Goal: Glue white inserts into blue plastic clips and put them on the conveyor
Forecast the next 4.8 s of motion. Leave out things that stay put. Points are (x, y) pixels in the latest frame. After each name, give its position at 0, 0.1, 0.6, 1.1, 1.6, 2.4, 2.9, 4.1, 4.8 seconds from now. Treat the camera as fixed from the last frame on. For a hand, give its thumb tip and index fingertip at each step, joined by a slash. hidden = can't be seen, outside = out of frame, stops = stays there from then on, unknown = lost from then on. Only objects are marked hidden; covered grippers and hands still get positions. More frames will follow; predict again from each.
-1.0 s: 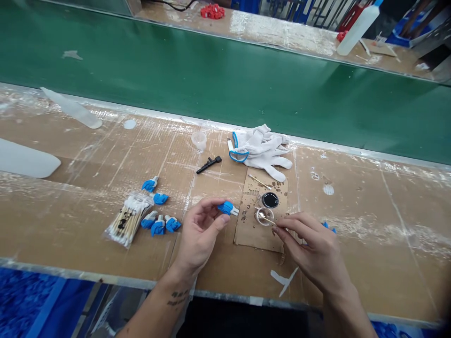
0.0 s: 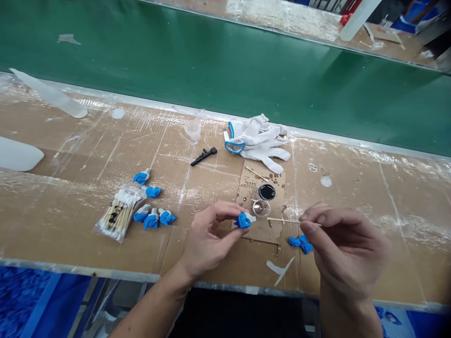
wooden cotton swab: (283, 220) (276, 225) (262, 229) (276, 208) (268, 209) stops
blue clip with white insert: (245, 221) (247, 223) (246, 224) (246, 223) (232, 214) (276, 253) (281, 263) (312, 311) hidden
small blue plastic cap: hidden hidden hidden hidden (322, 219) (283, 256) (286, 269) (320, 314) hidden
left hand: (248, 228)/(245, 216) (250, 230)/(245, 221) (248, 230)/(243, 222) (246, 232)/(241, 221) (229, 221)/(229, 200) (274, 258)/(274, 244) (278, 265)/(284, 250) (267, 277)/(248, 261) (143, 188)/(161, 178)
right hand: (300, 220)/(317, 230) (293, 225)/(311, 236) (270, 228)/(282, 237) (284, 213)/(287, 219) (334, 220)/(328, 213) (281, 260)/(286, 264) (284, 277)/(290, 281) (304, 321)/(298, 286) unknown

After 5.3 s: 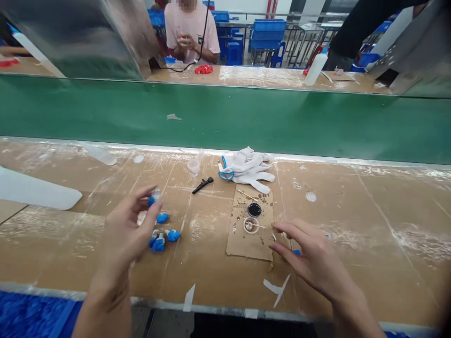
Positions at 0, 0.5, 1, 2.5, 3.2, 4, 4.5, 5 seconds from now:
blue clip with white insert: (154, 197) (213, 222) (216, 225) (225, 233) (263, 252) (276, 275) hidden hidden
blue clip with white insert: (173, 235) (173, 235) (173, 235) (173, 235) (173, 235) (173, 235) (172, 238) (210, 220)
small blue plastic cap: (320, 238) (320, 238) (320, 238) hidden (297, 271) (282, 277) hidden hidden
left hand: (162, 202)/(160, 189) (214, 224)/(209, 209) (224, 230)/(217, 222) (230, 242)/(221, 239) (266, 273)/(264, 248) (267, 302)/(278, 287) (172, 240)/(180, 232) (208, 221)/(210, 211)
right hand: (276, 240)/(272, 232) (251, 221)/(250, 227) (253, 222)/(254, 228) (287, 231)/(286, 222) (302, 265)/(303, 265) (278, 290)/(270, 267) unknown

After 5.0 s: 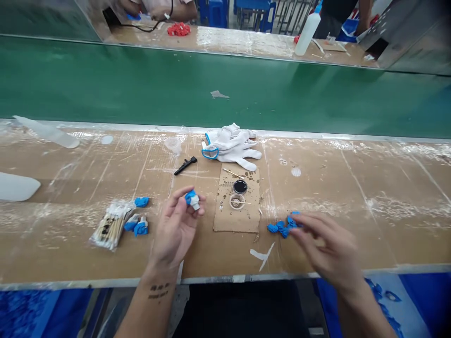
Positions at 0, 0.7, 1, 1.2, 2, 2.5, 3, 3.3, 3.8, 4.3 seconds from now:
wooden cotton swab: (243, 203) (240, 200) (244, 202) (243, 201) (244, 201) (227, 210) (248, 202) (242, 204) stops
blue clip with white insert: (192, 199) (210, 206) (210, 206) (212, 207) (220, 212) (221, 214) (221, 215) (219, 215) (219, 221) (227, 231)
left hand: (190, 200)/(193, 190) (213, 211)/(213, 199) (213, 210)/(213, 198) (214, 212)/(214, 199) (222, 215)/(220, 208) (225, 216)/(222, 211) (225, 218)/(222, 212) (220, 219)/(218, 211) (223, 227)/(221, 217) (233, 237)/(230, 226)
right hand: (299, 229)/(295, 220) (244, 199)/(243, 201) (256, 202)/(255, 195) (250, 203)/(247, 203) (256, 201)/(256, 207) (238, 209)/(238, 216) (258, 203)/(257, 207) (268, 206)/(267, 196) (301, 215)/(294, 216) (302, 215)/(295, 216)

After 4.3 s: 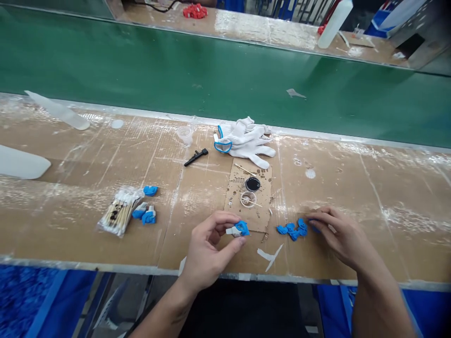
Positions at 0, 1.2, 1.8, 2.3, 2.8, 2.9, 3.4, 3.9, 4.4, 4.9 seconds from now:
wooden cotton swab: (253, 202) (253, 202) (253, 202) (253, 202) (253, 202) (253, 202) (251, 205) (247, 200) (255, 200) (238, 209)
blue clip with white insert: (238, 229) (262, 246) (301, 271) hidden hidden hidden hidden hidden hidden hidden
blue clip with white insert: (150, 191) (150, 191) (150, 191) (151, 189) (187, 195) (201, 191) (212, 197) (222, 204) (229, 208) (230, 211)
small blue plastic cap: (302, 223) (267, 243) (305, 269) hidden hidden hidden hidden hidden hidden hidden
left hand: (243, 236)/(243, 224) (262, 256)/(273, 246) (242, 275)/(244, 251) (150, 193)/(153, 187) (182, 186)/(183, 180) (199, 179)/(200, 183) (220, 197)/(219, 189) (227, 209)/(225, 198) (234, 213)/(230, 204) (236, 215)/(231, 206)
right hand: (314, 219)/(306, 219) (265, 251)/(267, 228) (282, 278)/(271, 246) unknown

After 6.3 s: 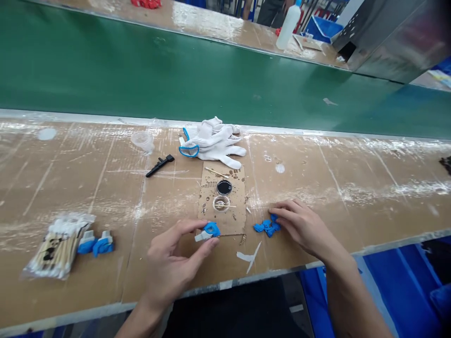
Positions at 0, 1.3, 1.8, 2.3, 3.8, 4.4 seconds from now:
blue clip with white insert: (209, 231) (230, 245) (237, 261) (234, 269) hidden hidden
blue clip with white insert: (104, 244) (104, 244) (104, 244) (104, 244) (112, 239) (132, 226)
small blue plastic cap: (273, 219) (235, 243) (241, 262) (239, 269) hidden hidden
left hand: (210, 236)/(207, 225) (230, 255)/(230, 248) (233, 278)/(243, 269) (234, 276)/(224, 264) (122, 235)/(122, 222) (125, 236)/(130, 216)
right hand: (278, 216)/(269, 214) (237, 253)/(244, 236) (229, 276)/(232, 236) (228, 277)/(223, 260) (272, 222)/(269, 221) (233, 210)/(229, 208)

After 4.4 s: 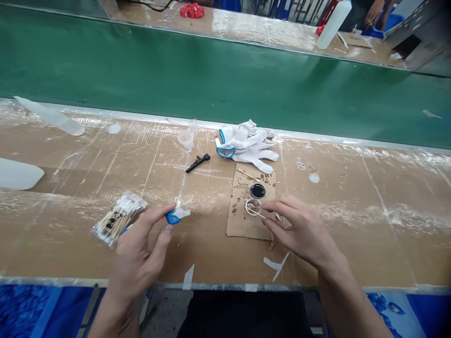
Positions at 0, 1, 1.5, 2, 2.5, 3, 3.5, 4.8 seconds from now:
wooden cotton swab: (258, 213) (252, 210) (250, 209) (259, 206) (251, 207) (262, 218) (245, 220) (259, 209)
blue clip with white insert: (177, 216) (203, 197) (207, 203) (215, 207) (215, 208) (234, 220) (233, 221) (237, 225)
left hand: (171, 223)/(176, 207) (206, 201)/(202, 192) (214, 207)/(209, 195) (219, 208)/(218, 202) (224, 215)/(216, 190) (244, 225)/(239, 218) (244, 229)/(229, 208) (241, 233)/(234, 221)
right hand: (265, 215)/(261, 213) (260, 209)/(259, 217) (260, 209)/(262, 216) (267, 205)/(270, 212) (261, 207)/(262, 215) (277, 218)/(286, 226) (259, 223)/(262, 230) (329, 235)/(325, 232)

